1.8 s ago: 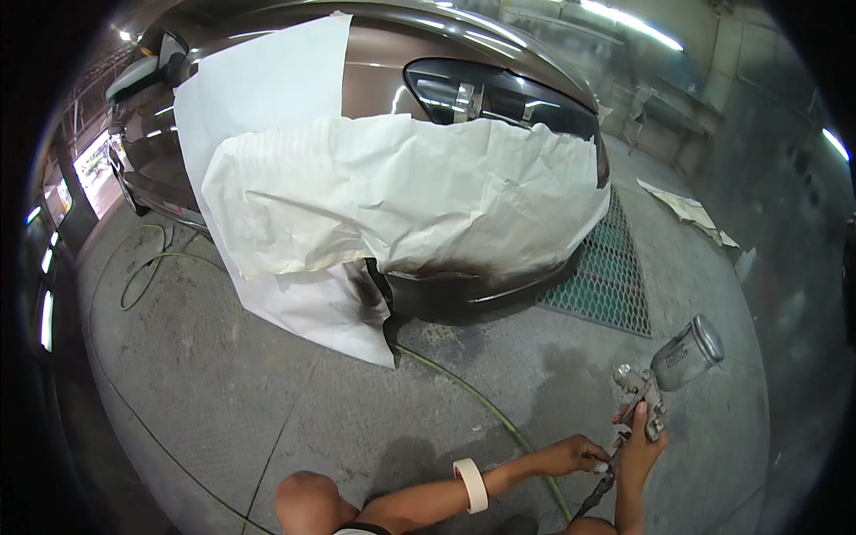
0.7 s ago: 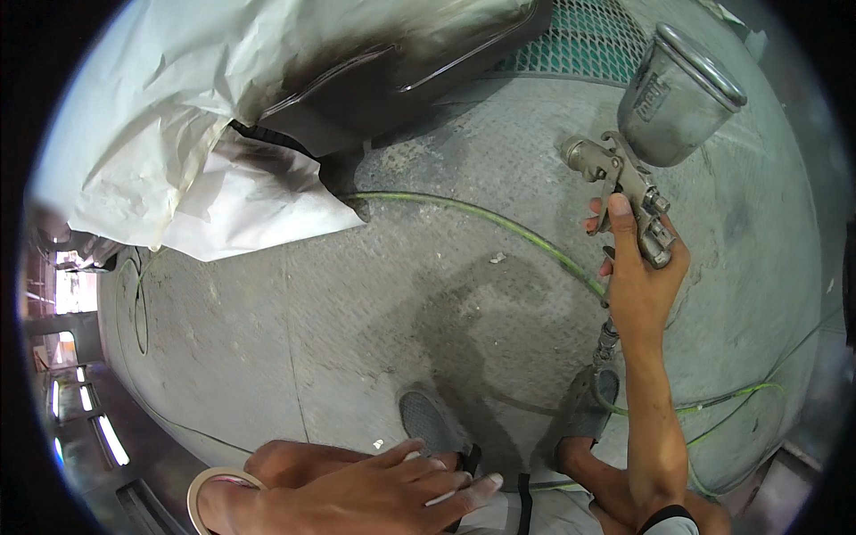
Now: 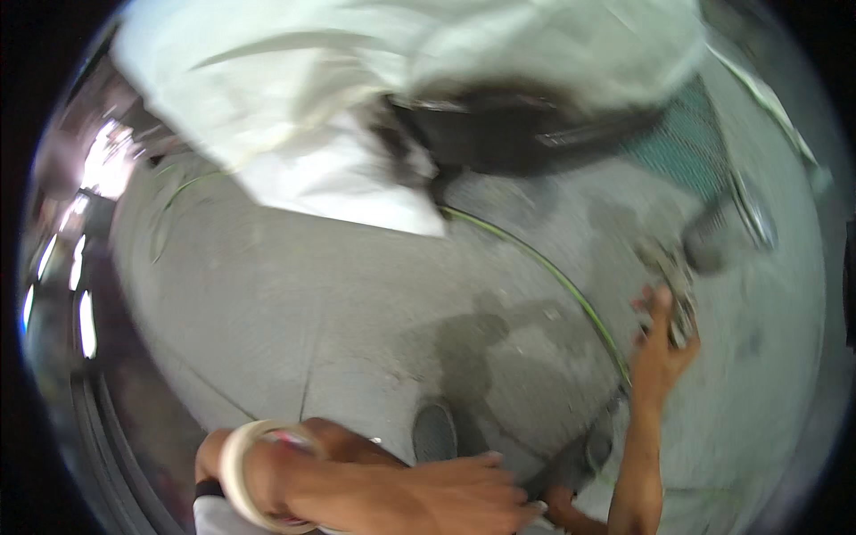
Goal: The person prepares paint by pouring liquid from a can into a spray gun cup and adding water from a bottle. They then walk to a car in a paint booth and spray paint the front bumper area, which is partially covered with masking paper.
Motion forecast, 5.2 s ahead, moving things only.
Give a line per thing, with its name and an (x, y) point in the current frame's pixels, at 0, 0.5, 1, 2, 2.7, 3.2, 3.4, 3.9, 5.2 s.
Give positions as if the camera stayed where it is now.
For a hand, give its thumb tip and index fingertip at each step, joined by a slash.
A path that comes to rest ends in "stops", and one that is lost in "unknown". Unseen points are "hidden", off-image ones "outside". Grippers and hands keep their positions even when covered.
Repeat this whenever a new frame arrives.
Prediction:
metal spray gun with cup: (679, 267) (686, 254) (690, 246) (732, 295) (707, 305) (700, 302) (697, 309) (688, 293) (613, 264)
green air hose: (575, 294) (483, 270) (463, 258) (483, 260) (550, 293) (565, 297) (601, 327) (633, 314) (666, 318)
left hand: outside/(534, 520) (623, 435)/(623, 411) (647, 395)/(646, 374) (648, 357)/(653, 354) (623, 396)/(635, 386) (613, 394)/(628, 385) (607, 396)/(622, 385) (510, 384)/(518, 376) (410, 448)/(414, 441)
right hand: (670, 294)/(660, 292) (673, 261)/(662, 265) (678, 262)/(669, 265) (718, 303)/(697, 305) (695, 322)/(679, 320) (686, 322)/(672, 318) (684, 322)/(669, 319) (675, 308)/(663, 309) (601, 303)/(614, 268)

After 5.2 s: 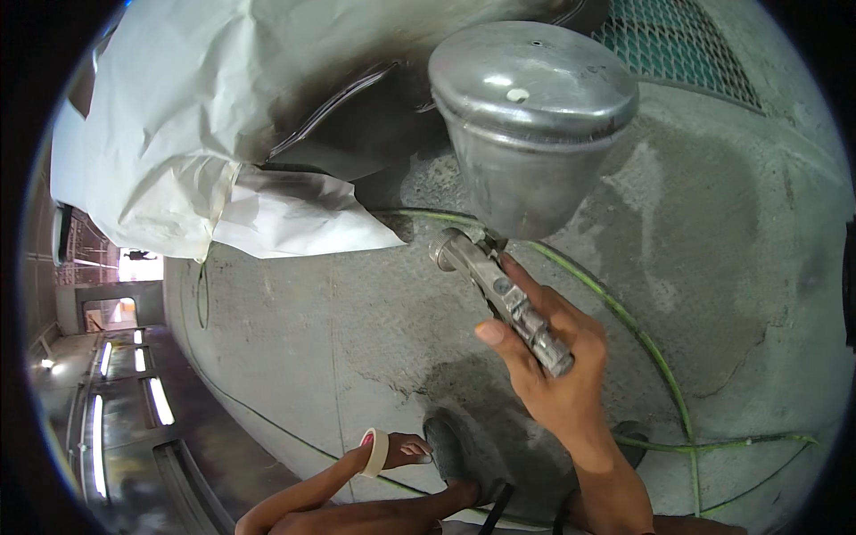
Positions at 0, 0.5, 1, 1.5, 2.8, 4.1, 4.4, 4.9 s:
metal spray gun with cup: (502, 254) (664, 168) (511, 208) (356, 253) (290, 256) (263, 250) (246, 266) (323, 256)
green air hose: (622, 314) (558, 296) (457, 287) (449, 414) (352, 499) (310, 461) (277, 443) (371, 405)
left hand: (423, 459)/(431, 450) (417, 452)/(421, 444) (478, 456)/(473, 457) (478, 456)/(476, 454) (478, 451)/(476, 452) (465, 457)/(466, 457) (410, 467)/(421, 466) (427, 460)/(440, 454)
right hand: (483, 321)/(513, 256) (631, 199)/(638, 190) (485, 261)/(511, 244) (348, 299)/(370, 253) (282, 310)/(322, 292) (273, 316)/(282, 259) (260, 320)/(257, 269) (320, 293)/(334, 253)

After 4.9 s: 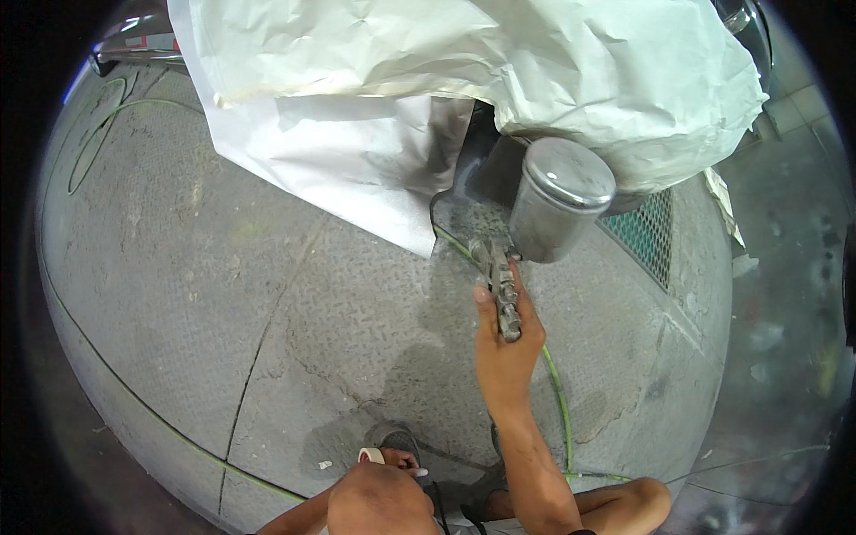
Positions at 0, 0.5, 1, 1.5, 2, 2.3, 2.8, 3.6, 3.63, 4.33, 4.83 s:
metal spray gun with cup: (511, 262) (631, 312) (652, 289) (687, 238) (699, 222) (698, 203) (700, 214) (696, 343) (697, 348) (533, 323) (597, 310)
green air hose: (562, 401) (553, 330) (604, 351) (620, 377) (634, 371) (626, 376) (617, 379) (630, 381) (630, 382) (607, 431) (589, 421)
left hand: (422, 471)/(427, 465) (421, 467)/(417, 468) (361, 410)/(363, 405) (339, 516)/(282, 440) (451, 481)/(347, 420) (463, 485)/(350, 425) outside/(335, 488) (342, 409)/(323, 304) (351, 404)/(341, 299) unknown
right hand: (484, 291)/(513, 264) (612, 326)/(606, 324) (645, 299)/(631, 303) (680, 244)/(673, 242) (693, 226)/(686, 225) (692, 206)/(685, 207) (693, 216)/(688, 217) (694, 346)/(679, 345) (695, 351)/(681, 349) (518, 357)/(520, 333) (590, 317)/(571, 311)

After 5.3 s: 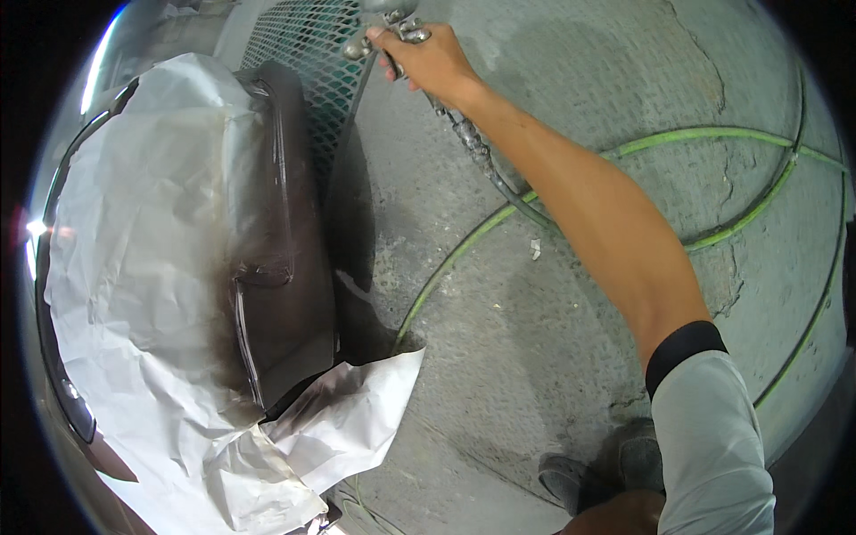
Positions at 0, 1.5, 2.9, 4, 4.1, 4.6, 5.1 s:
metal spray gun with cup: (391, 27) (387, 448) (319, 524) (357, 449) (370, 451) (354, 468) (386, 455)
green air hose: (655, 139) outside outside outside (465, 531) outside outside
right hand: (367, 40)/(381, 60) (383, 463)/(392, 439) (333, 524)/(317, 518) (362, 465)/(362, 441) (369, 466)/(372, 441) (364, 489)/(362, 463) (362, 466)/(380, 429)

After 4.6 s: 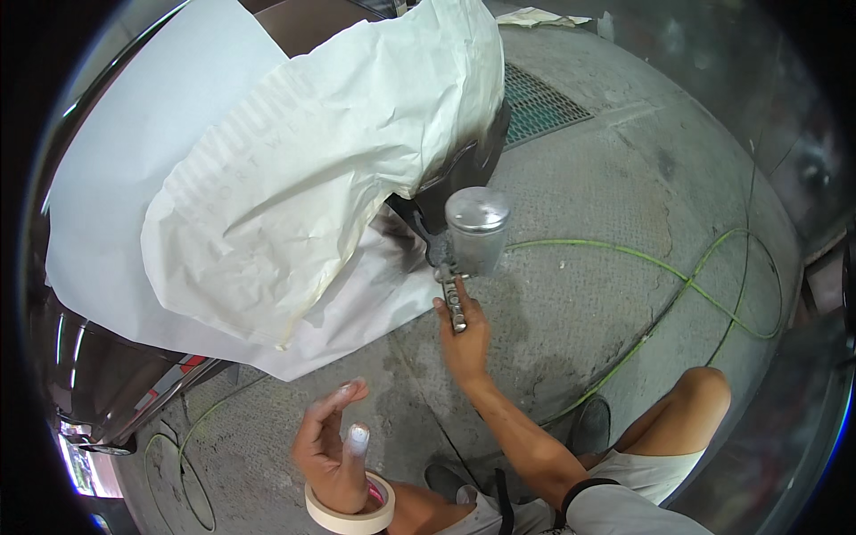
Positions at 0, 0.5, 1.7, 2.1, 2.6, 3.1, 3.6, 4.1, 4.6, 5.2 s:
metal spray gun with cup: (457, 274) (568, 228) (644, 249) (681, 243) (813, 222) hidden hidden hidden hidden outside
green air hose: (622, 249) (649, 251) (606, 221) (614, 199) (706, 132) (764, 76) hidden outside outside outside
left hand: (357, 426)/(345, 388) (308, 421)/(299, 384) (345, 470)/(336, 455) (361, 454)/(358, 458) outside (725, 243)/(685, 290) (733, 64)/(698, 68) (686, 37)/(678, 39) (666, 58)/(664, 64) (641, 70)/(642, 77)
right hand: (439, 302)/(459, 278) (544, 233)/(564, 223) (643, 266)/(641, 256) (679, 261)/(677, 256) (821, 232)/(811, 236) unknown

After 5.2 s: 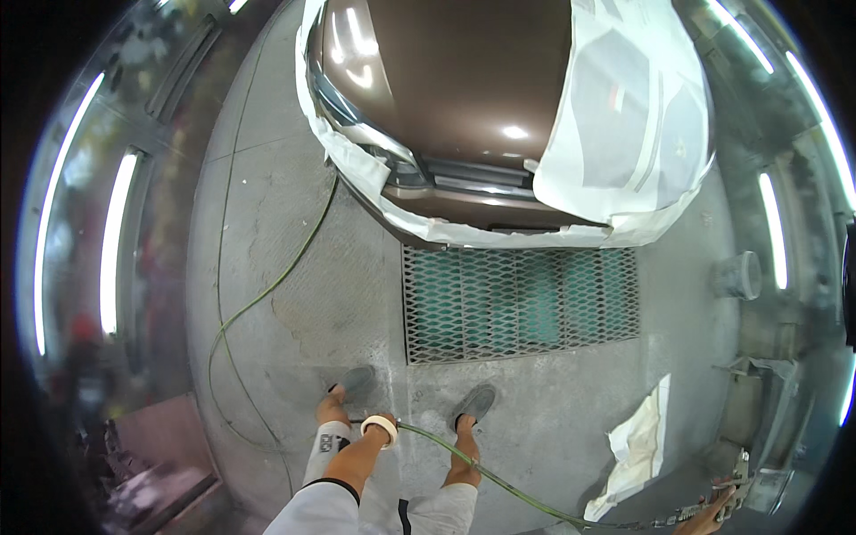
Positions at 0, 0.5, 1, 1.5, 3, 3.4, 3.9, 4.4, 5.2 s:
metal spray gun with cup: (740, 484) (609, 376) (491, 318) (531, 293) (590, 280) (625, 276) (607, 282) (606, 296) (547, 293)
green air hose: (488, 475) (471, 446) (385, 416) (411, 404) (497, 385) (530, 375) (528, 390) (505, 384) (468, 375)
left hand: (388, 432)/(385, 429) (351, 405)/(347, 404) (241, 412)/(241, 406) (286, 426)/(286, 424) (360, 428)/(354, 428) (392, 424)/(384, 423) (387, 441)/(379, 441) (349, 437)/(342, 435) (307, 405)/(302, 401)
right hand: (727, 488)/(731, 490) (592, 389)/(601, 380) (477, 327)/(488, 321) (520, 297)/(519, 297) (583, 282)/(579, 284) (619, 277)/(614, 280) (599, 286)/(601, 283) (598, 298)/(593, 298) (541, 300)/(535, 299)

